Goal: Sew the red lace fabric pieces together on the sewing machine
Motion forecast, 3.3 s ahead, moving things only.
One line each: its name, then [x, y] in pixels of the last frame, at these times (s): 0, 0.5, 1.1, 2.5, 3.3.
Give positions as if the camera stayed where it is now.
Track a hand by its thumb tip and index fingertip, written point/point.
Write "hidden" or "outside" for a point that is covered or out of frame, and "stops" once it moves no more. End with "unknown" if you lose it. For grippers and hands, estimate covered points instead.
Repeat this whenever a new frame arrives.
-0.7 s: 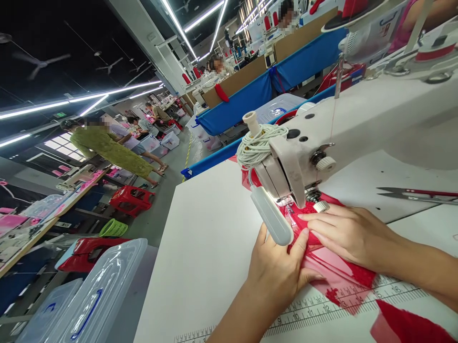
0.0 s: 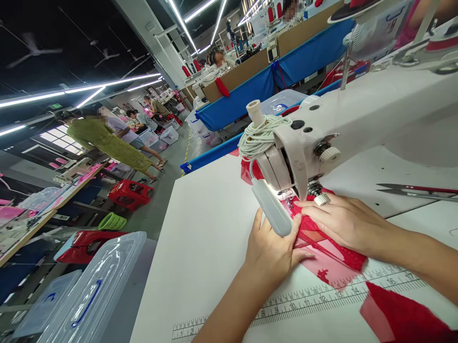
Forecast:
red lace and mesh fabric piece: [324, 247] [323, 246] [322, 245] [326, 242] [307, 216]
left hand: [320, 252]/[299, 215] [320, 257]/[298, 216] [326, 261]/[302, 223] [346, 283]/[310, 245] [312, 244]/[318, 247]
right hand: [316, 214]/[303, 217] [312, 217]/[302, 219] [318, 223]/[306, 226] [323, 211]/[309, 211] [342, 229]/[316, 222]

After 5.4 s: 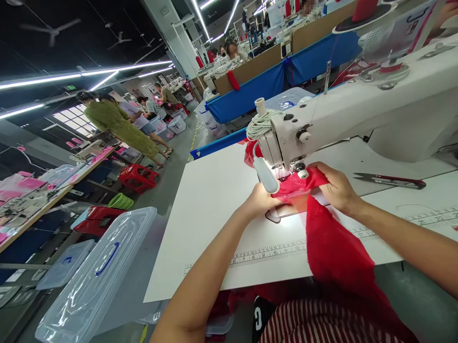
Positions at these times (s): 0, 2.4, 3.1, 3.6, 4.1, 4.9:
red lace and mesh fabric piece: [299, 184] [300, 206] stops
left hand: [292, 197]/[282, 195] [304, 228]/[290, 195] [302, 220]/[288, 193] [310, 226]/[291, 194] stops

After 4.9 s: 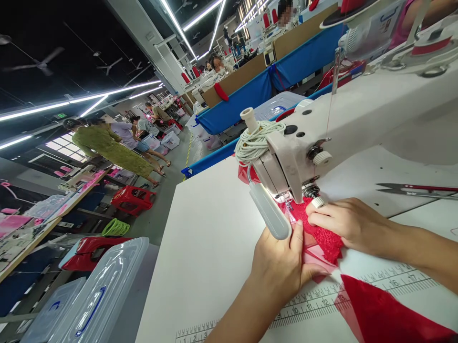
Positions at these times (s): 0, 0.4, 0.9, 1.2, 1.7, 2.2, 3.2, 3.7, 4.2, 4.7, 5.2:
red lace and mesh fabric piece: [316, 236] [314, 234] [309, 231] [304, 214] [301, 215] [301, 219] [304, 219] [307, 222] [308, 225] [307, 223] [306, 220]
red lace and mesh fabric piece: [379, 313] [379, 313] [379, 313] [379, 313] [360, 307] [365, 314] [367, 316] [368, 304] stops
left hand: [342, 273]/[302, 223] [336, 270]/[299, 218] [298, 243]/[302, 230] [287, 226]/[303, 215] [294, 228]/[296, 237] [295, 237]/[301, 239] [301, 240]/[302, 246] [322, 255]/[311, 243] [353, 308]/[311, 240] [357, 308]/[310, 237] [345, 289]/[306, 230]
right hand: [329, 222]/[326, 233] [324, 222]/[322, 230] [326, 230]/[314, 234] [311, 221]/[311, 227] [310, 217]/[314, 226] [313, 231]/[307, 236] [316, 245]/[317, 250] [340, 224]/[325, 235] [345, 225]/[330, 235] [342, 222]/[330, 232] [336, 219]/[329, 227]

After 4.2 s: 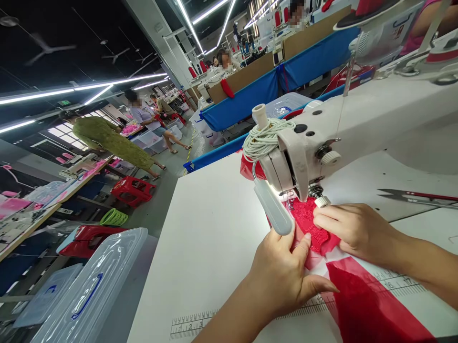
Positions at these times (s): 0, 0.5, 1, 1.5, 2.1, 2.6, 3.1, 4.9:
red lace and mesh fabric piece: [308, 224] [307, 223] [306, 219] [304, 217] [305, 218] [300, 214] [299, 213] [297, 208]
red lace and mesh fabric piece: [369, 305] [369, 305] [369, 305] [369, 305] [369, 305] [369, 305] [369, 305] [350, 290]
left hand: [349, 304]/[310, 239] [353, 304]/[309, 236] [341, 287]/[305, 229] [348, 296]/[304, 226] [345, 291]/[302, 224] [338, 269]/[299, 219] [291, 230]/[298, 239] [295, 226]/[301, 229]
right hand: [345, 226]/[329, 235] [342, 224]/[329, 232] [336, 220]/[328, 228] [340, 221]/[327, 232] [336, 215]/[331, 230] [336, 218]/[326, 227] [316, 227]/[306, 222] [314, 222]/[308, 225]

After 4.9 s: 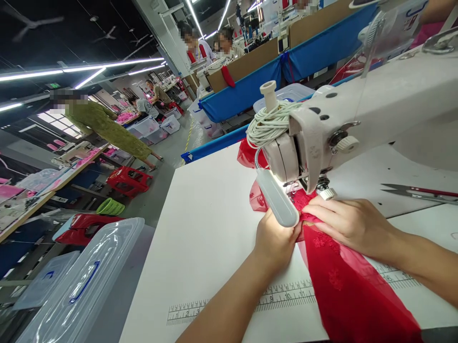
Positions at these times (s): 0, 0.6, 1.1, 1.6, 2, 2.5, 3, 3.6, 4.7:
red lace and mesh fabric piece: [298, 201] [297, 202] [294, 201] [294, 200] [293, 199] [291, 197] [288, 195] [258, 193] [256, 191]
red lace and mesh fabric piece: [351, 284] [351, 281] [349, 278] [349, 278] [349, 277] [347, 279] [345, 276] [346, 276] [342, 274]
left hand: [295, 219]/[302, 222] [325, 245]/[306, 226] [361, 281]/[312, 217] [351, 268]/[308, 207] [347, 260]/[308, 201] [351, 265]/[309, 209] [350, 265]/[309, 209] [342, 260]/[304, 214] [330, 247]/[301, 212]

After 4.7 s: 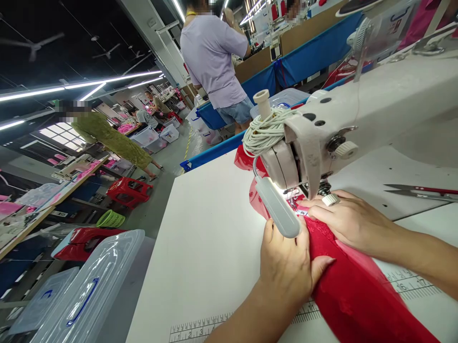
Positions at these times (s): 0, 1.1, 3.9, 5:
red lace and mesh fabric piece: [352, 284] [344, 283] [372, 323] [353, 303]
left hand: [337, 254]/[304, 217] [279, 225]/[287, 228] outside/[399, 325] [342, 254]/[330, 258]
right hand: [322, 214]/[301, 215] [340, 197]/[320, 200] unknown

